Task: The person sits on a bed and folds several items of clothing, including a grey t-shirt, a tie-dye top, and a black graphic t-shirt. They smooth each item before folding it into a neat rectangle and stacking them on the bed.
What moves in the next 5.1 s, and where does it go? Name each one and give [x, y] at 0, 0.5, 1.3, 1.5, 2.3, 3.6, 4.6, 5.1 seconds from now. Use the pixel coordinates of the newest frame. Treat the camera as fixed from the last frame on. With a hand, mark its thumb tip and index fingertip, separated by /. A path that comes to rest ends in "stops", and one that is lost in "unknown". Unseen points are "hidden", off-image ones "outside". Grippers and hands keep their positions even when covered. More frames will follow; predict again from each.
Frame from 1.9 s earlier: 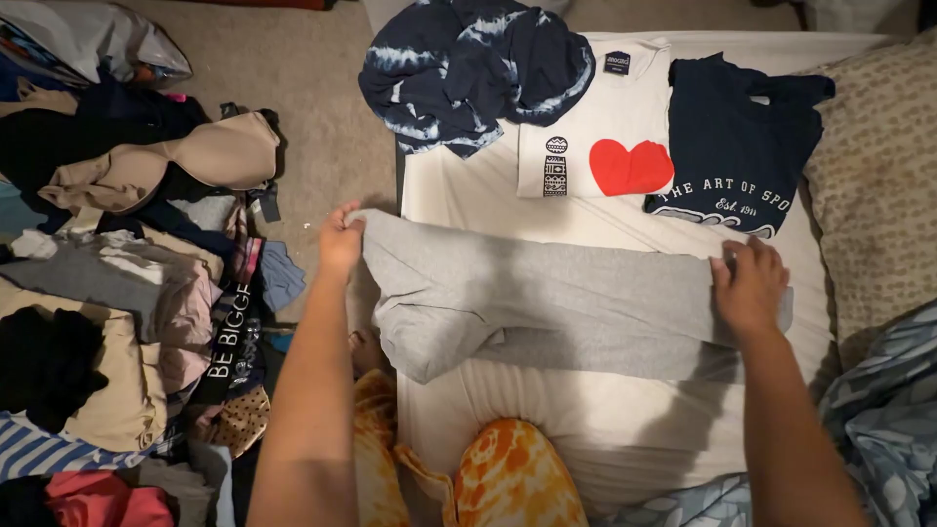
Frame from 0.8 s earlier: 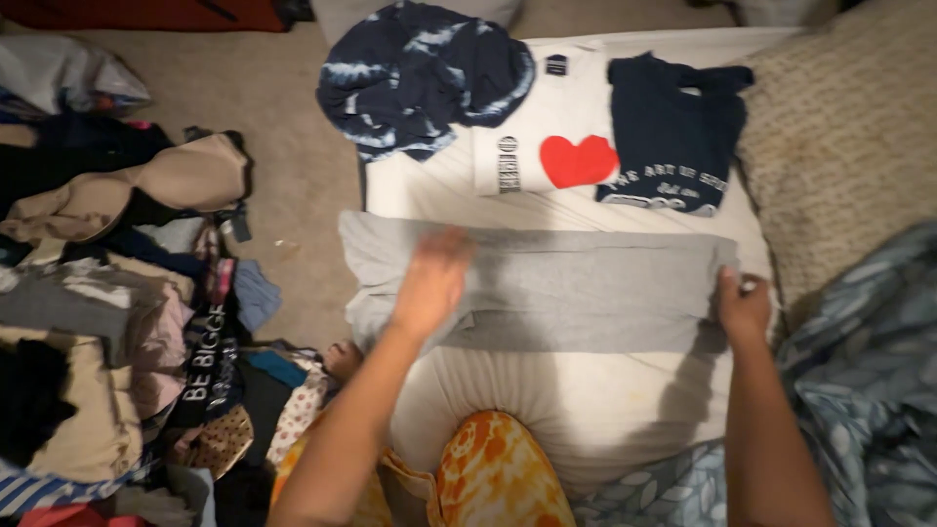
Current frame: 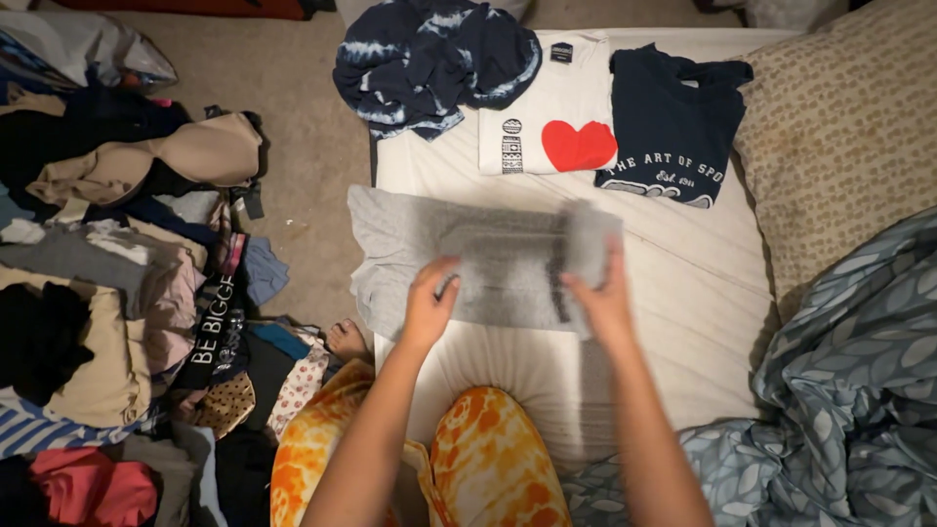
grey t-shirt: [490, 266] [479, 269] [540, 268] [545, 271] [543, 273] [552, 276] [548, 259] [561, 268]
left hand: [459, 283]/[460, 262] [455, 319]/[456, 280] [476, 336]/[483, 321] [494, 346]/[493, 327] [445, 345]/[448, 324] [476, 320]/[482, 307] [453, 266]/[470, 237] [439, 280]/[431, 236]
right hand: [564, 276]/[609, 231] [598, 266]/[604, 257] [665, 267]/[673, 244] [677, 278]/[701, 260] [552, 312]/[548, 298] [557, 321]/[561, 316] [581, 224]/[585, 215] [687, 281]/[679, 267]

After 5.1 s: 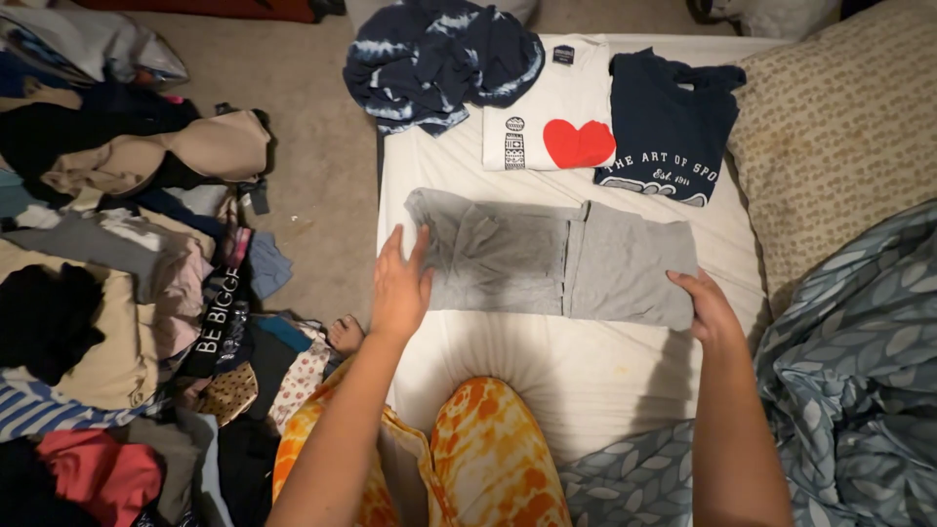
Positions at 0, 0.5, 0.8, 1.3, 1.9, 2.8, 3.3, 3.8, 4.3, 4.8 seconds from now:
grey t-shirt: [549, 261] [470, 256] [462, 252] [463, 253] [558, 43] [524, 40] [536, 66] stops
navy tie-dye striped top: [441, 63] [441, 63] [441, 63] [441, 63] [441, 63] [441, 63] [441, 63] [441, 63] [431, 65] outside
left hand: [430, 273]/[422, 228] [400, 259]/[384, 231] [436, 272]/[432, 243] [445, 278]/[439, 240] [439, 179]/[433, 132] [491, 122]/[480, 73] [412, 161]/[430, 115] [334, 169]/[313, 97] [324, 170]/[302, 102] [288, 132]/[188, 30]
right hand: [671, 276]/[664, 263] [490, 271]/[504, 224] [503, 265]/[528, 224] [499, 265]/[491, 251] [605, 54]/[590, 41] [521, 159]/[509, 109] [505, 170]/[510, 113] [445, 138]/[472, 104] [429, 64]/[432, 56] outside

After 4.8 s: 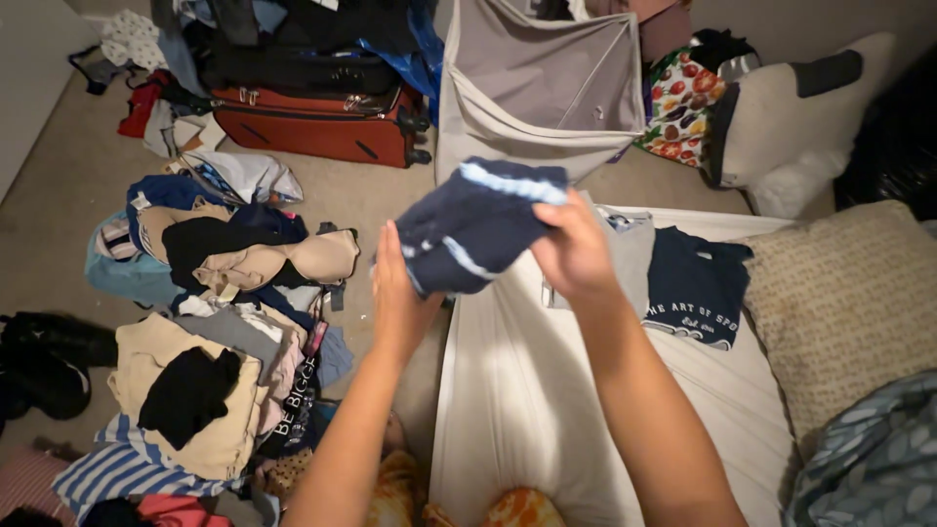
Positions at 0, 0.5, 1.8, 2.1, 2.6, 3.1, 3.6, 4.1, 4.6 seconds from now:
navy tie-dye striped top: [476, 227] [561, 374] [542, 479] [527, 503] [589, 485] [682, 404] [710, 333] [694, 335] [645, 331]
left hand: [438, 290]/[398, 232] [468, 364]/[467, 355] [492, 398]/[501, 397] [431, 401]/[436, 400] [437, 344]/[436, 342] [455, 308]/[489, 276] [345, 185]/[356, 115] [204, 56]/[209, 46] [371, 196]/[380, 137]
right hand: [540, 207]/[517, 178] [643, 332]/[632, 300] [565, 456]/[553, 422] [574, 457]/[577, 412] [689, 412]/[701, 373] outside outside outside outside

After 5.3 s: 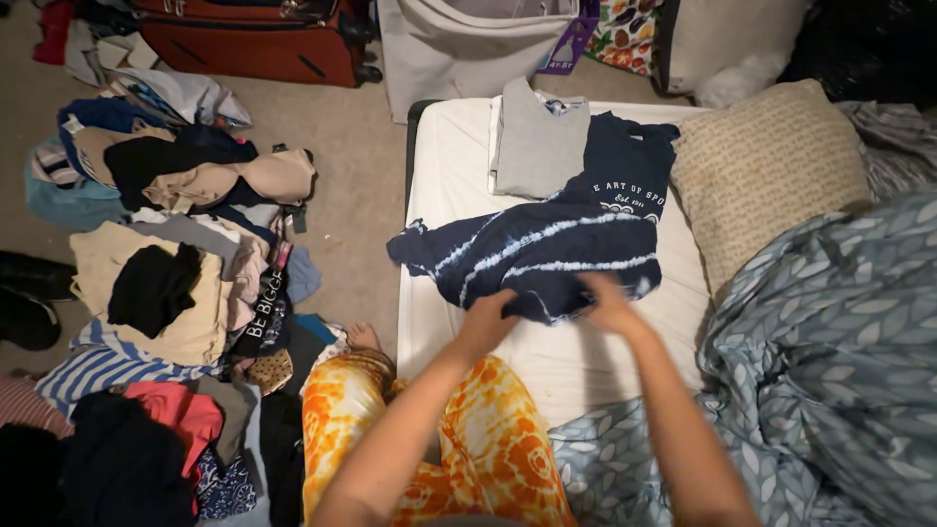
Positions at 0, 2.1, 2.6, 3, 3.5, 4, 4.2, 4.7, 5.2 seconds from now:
navy tie-dye striped top: [534, 256] [568, 90] [608, 158] [568, 278] [578, 330] [542, 217] [541, 221] [538, 218] [558, 200]
left hand: [514, 313]/[517, 293] outside [274, 55]/[283, 38] [329, 240]/[344, 232] [349, 288]/[357, 257] [428, 171]/[387, 122] [424, 251]/[387, 239] [424, 272]/[423, 278] [406, 212]/[404, 212]
right hand: [581, 311]/[580, 273] [828, 140]/[823, 152] [843, 184]/[846, 202] [813, 278]/[818, 287] [850, 329]/[828, 323] [696, 211]/[725, 183] [661, 268]/[695, 257] [652, 313]/[653, 312] [721, 273]/[714, 262]

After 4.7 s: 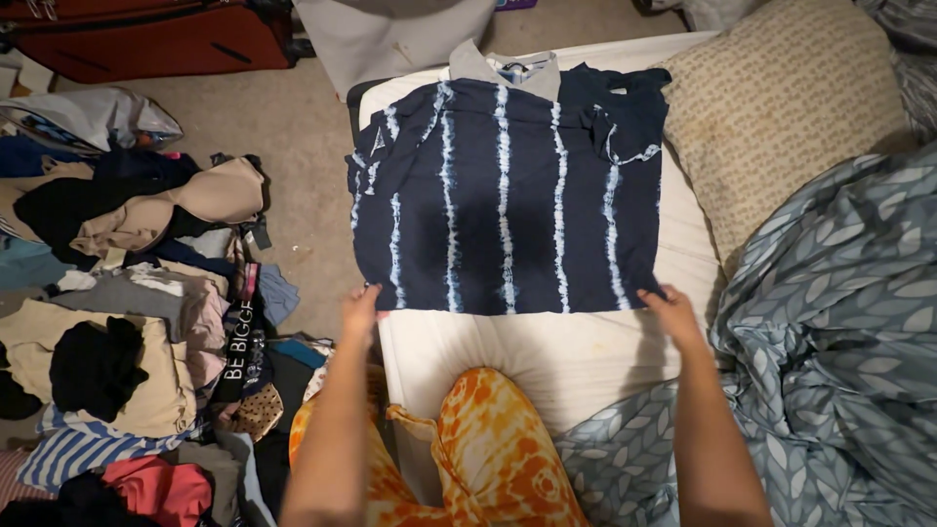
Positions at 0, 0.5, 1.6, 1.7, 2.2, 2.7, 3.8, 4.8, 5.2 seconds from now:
navy tie-dye striped top: [504, 198] [521, 180] [524, 191] [524, 193] [512, 204] [506, 203] [499, 159] [501, 172] [495, 171]
left hand: [380, 288]/[381, 293] [335, 236]/[335, 232] [453, 309]/[442, 281] [447, 331]/[454, 303] [419, 343]/[434, 323] [387, 351]/[394, 336] [384, 229]/[371, 222] [352, 223]/[353, 231] [356, 281]/[341, 265]
right hand: [644, 295]/[646, 292] [722, 248]/[713, 232] [664, 241]/[669, 235] [681, 250]/[683, 245] [688, 305]/[675, 302] [670, 318]/[677, 320] [641, 197]/[658, 185] [642, 186]/[639, 189] [635, 241]/[641, 236]

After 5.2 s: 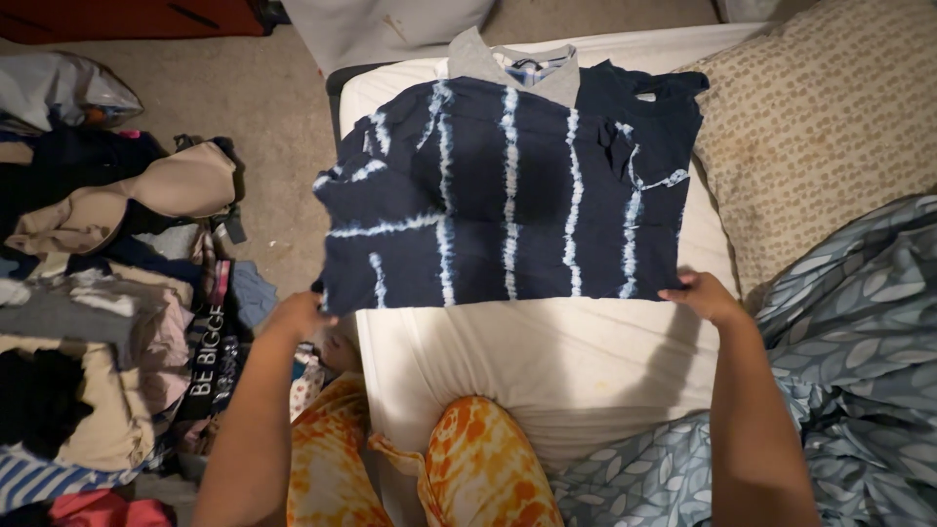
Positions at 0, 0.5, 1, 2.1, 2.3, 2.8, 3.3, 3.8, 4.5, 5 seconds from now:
navy tie-dye striped top: [504, 199] [513, 219] [531, 229] [488, 257] [480, 200] [476, 51] [506, 187] [505, 217] [517, 219] [527, 215]
left hand: [337, 320]/[321, 299] [309, 295]/[308, 282] [155, 221]/[195, 226] [156, 270]/[154, 248] [51, 184]/[66, 159] outside [275, 312]/[279, 306] [271, 358]/[285, 345] [334, 321]/[334, 297] [386, 225]/[392, 185]
right hand: [661, 293]/[668, 286] [812, 240]/[794, 251] [811, 254]/[802, 256] [807, 263]/[808, 247] [858, 181]/[866, 179] outside [713, 318]/[715, 313] [716, 336]/[714, 330] [646, 306]/[655, 290] [435, 217]/[437, 207]

